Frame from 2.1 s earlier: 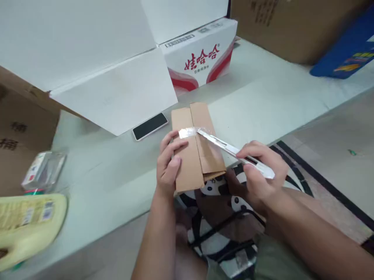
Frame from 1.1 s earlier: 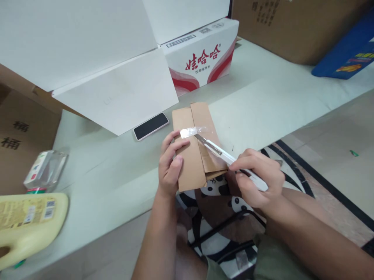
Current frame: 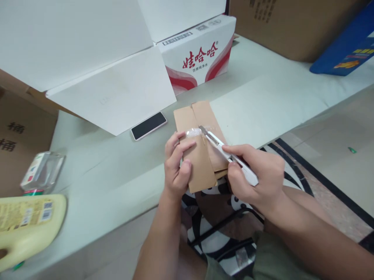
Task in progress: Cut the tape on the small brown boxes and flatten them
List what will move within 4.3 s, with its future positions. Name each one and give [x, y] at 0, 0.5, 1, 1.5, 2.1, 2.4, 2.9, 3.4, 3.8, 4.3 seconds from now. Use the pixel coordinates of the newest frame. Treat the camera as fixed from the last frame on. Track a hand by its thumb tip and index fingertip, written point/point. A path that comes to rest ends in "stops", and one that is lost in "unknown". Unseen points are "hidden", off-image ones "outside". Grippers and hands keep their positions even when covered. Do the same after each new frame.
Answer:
small brown cardboard box: [201, 146] [207, 149] [203, 145] [190, 130] [183, 132] [188, 132] [186, 135] stops
white utility knife: [229, 155] [229, 163] [266, 128] [228, 135] [235, 124] stops
left hand: [191, 161]/[197, 145] [198, 165]/[200, 150] [189, 161]/[193, 147] [153, 146]/[164, 146] [152, 151]/[148, 150] [165, 152]/[159, 151] [154, 146]/[150, 150] [149, 146]/[149, 152] stops
right hand: [233, 162]/[221, 153] [236, 170]/[221, 164] [265, 149]/[252, 135] [230, 145]/[224, 134] [225, 144]/[224, 139] [217, 147]/[215, 132] [213, 148]/[223, 137] [223, 141]/[224, 143] [223, 141]/[226, 144] [223, 141]/[227, 146]

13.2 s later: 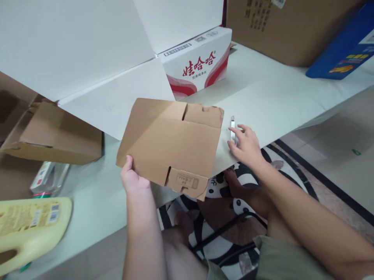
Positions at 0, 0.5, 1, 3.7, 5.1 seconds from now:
small brown cardboard box: hidden hidden [175, 145] [246, 8] hidden
white utility knife: [233, 130] [232, 132] [242, 136] [300, 27] [57, 148]
small brown cardboard box: [57, 135] [57, 135] [57, 135] [57, 135] [88, 135]
right hand: [229, 141]/[228, 133] [234, 138]/[232, 134] [239, 129]/[234, 134] [273, 47]/[269, 57] [82, 145]/[79, 146]

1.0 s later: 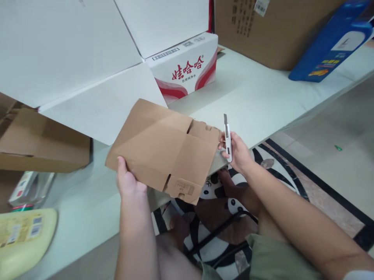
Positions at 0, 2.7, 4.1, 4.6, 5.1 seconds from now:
small brown cardboard box: [165, 149] [228, 19] hidden hidden [214, 56]
white utility knife: [228, 139] [276, 36] [39, 157] [197, 177] [217, 164]
small brown cardboard box: [44, 142] [44, 142] [73, 143] [171, 165] [188, 152]
left hand: [120, 157]/[124, 153] [153, 161]/[156, 159] [54, 218]/[58, 220] [80, 199]/[106, 177] [120, 176]/[140, 156]
right hand: [226, 132]/[223, 137] [255, 54]/[252, 63] [68, 153]/[64, 154] [193, 159]/[189, 155] [223, 172]/[207, 156]

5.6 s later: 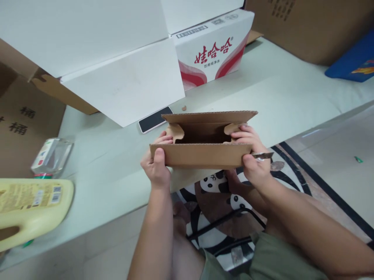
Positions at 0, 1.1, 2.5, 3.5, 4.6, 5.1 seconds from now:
white utility knife: [261, 156] hidden [248, 149] [247, 147] stops
small brown cardboard box: [205, 141] [190, 133] [195, 125] stops
left hand: [157, 148]/[171, 143] [147, 145]/[150, 133] [146, 144]/[149, 136] stops

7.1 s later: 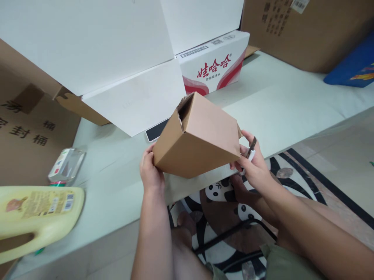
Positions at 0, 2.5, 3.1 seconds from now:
white utility knife: [250, 154] hidden [234, 136]
small brown cardboard box: [196, 136] [202, 129] [201, 135]
left hand: [154, 152]/[156, 145] [180, 156]/[185, 148] [176, 148]/[181, 144]
right hand: [233, 154]/[238, 132] [228, 164]/[232, 133] [233, 167]/[225, 144]

